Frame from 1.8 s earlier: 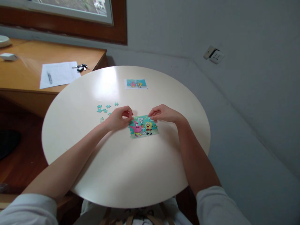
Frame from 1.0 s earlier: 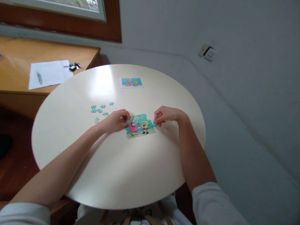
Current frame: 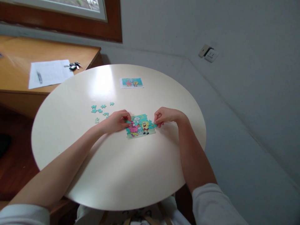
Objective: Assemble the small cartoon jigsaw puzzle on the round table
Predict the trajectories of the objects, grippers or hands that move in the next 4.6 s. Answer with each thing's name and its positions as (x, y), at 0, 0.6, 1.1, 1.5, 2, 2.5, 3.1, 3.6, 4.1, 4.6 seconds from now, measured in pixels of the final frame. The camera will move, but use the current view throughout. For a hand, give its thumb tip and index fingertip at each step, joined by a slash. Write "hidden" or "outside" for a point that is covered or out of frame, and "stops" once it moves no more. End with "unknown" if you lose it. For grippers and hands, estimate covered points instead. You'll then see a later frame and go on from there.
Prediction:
left hand: (129, 125)/(128, 123) (130, 124)/(129, 123) (129, 124)/(128, 123) (130, 126)/(130, 124) (130, 128)/(131, 125) (131, 128)/(131, 125) (112, 102)/(109, 103) (98, 99)/(95, 100) (94, 101)/(92, 103) (93, 102)/(93, 103)
right hand: (154, 127)/(157, 124) (154, 127)/(157, 124) (154, 127)/(157, 124) (153, 128)/(157, 124) (154, 129)/(157, 124) (153, 129)/(157, 124) (164, 99)/(171, 103) (163, 101)/(172, 105) (164, 98)/(171, 105) (170, 93)/(172, 103)

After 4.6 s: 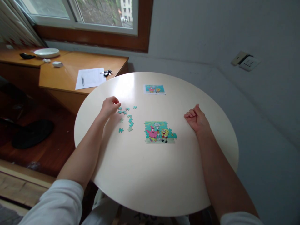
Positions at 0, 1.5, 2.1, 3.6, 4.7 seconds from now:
teal jigsaw piece: (120, 109) (120, 109) (120, 109) (122, 104) (131, 108)
left hand: (120, 104)/(119, 105) (118, 104)/(119, 105) (120, 109)/(120, 109) (123, 107)/(122, 104) (130, 110)/(132, 107)
right hand: (196, 102)/(197, 113) (190, 106)/(194, 110) stops

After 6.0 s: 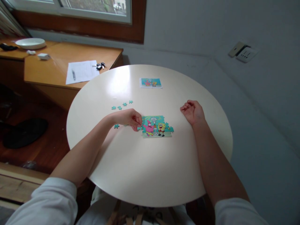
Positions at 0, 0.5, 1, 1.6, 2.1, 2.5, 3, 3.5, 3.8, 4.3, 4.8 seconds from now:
teal jigsaw piece: (140, 128) (141, 130) (141, 130) (141, 126) (115, 103) stops
left hand: (139, 128)/(140, 127) (141, 130)/(139, 130) (141, 129)/(140, 129) (141, 124)/(140, 125) (115, 102)/(115, 102) (115, 100)/(114, 100) (115, 100)/(114, 100) (115, 101)/(113, 100) (116, 98)/(115, 99) (125, 111)/(125, 111) (125, 112)/(124, 111)

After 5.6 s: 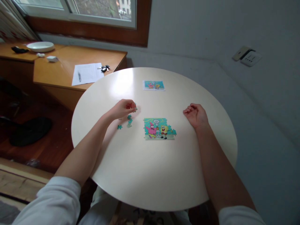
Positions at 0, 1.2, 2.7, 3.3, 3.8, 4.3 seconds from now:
teal and green jigsaw piece: (135, 109) (142, 118) stops
left hand: (135, 110)/(134, 111) (140, 118)/(139, 119) (141, 119)/(141, 120) (139, 116)/(140, 119) (141, 119)/(142, 121) (139, 116)/(141, 118)

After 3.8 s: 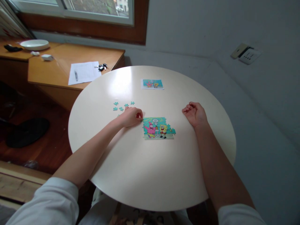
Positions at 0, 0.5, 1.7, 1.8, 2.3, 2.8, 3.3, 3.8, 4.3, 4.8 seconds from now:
left hand: (140, 119)/(141, 120) (138, 115)/(140, 118) (124, 101)/(127, 101) (123, 99)/(125, 100) (114, 95)/(117, 94) (112, 95)/(115, 94) (110, 95)/(113, 91) (110, 96)/(114, 92) (110, 96)/(114, 93) (111, 97)/(116, 94)

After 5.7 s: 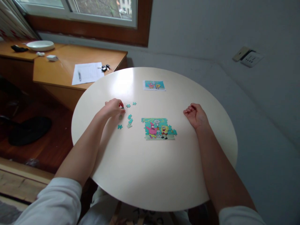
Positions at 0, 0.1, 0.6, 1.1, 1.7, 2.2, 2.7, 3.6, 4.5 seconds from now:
teal jigsaw piece: (122, 109) (123, 108) (129, 106) (145, 111) (151, 113) (154, 115) (159, 113) (169, 120) (169, 121)
left hand: (124, 111)/(122, 109) (124, 111)/(123, 108) (130, 108)/(129, 106) (145, 111)/(143, 109) (152, 116)/(148, 114) (152, 116)/(149, 113) (145, 110)/(144, 109) (145, 116)/(148, 116) (145, 117)/(147, 117)
right hand: (189, 102)/(194, 107) (190, 102)/(194, 107) (189, 101)/(193, 107) (182, 103)/(185, 107) (152, 117)/(147, 112) (152, 115)/(151, 114) (157, 114)/(156, 112) (168, 121)/(169, 120) (168, 120)/(167, 120)

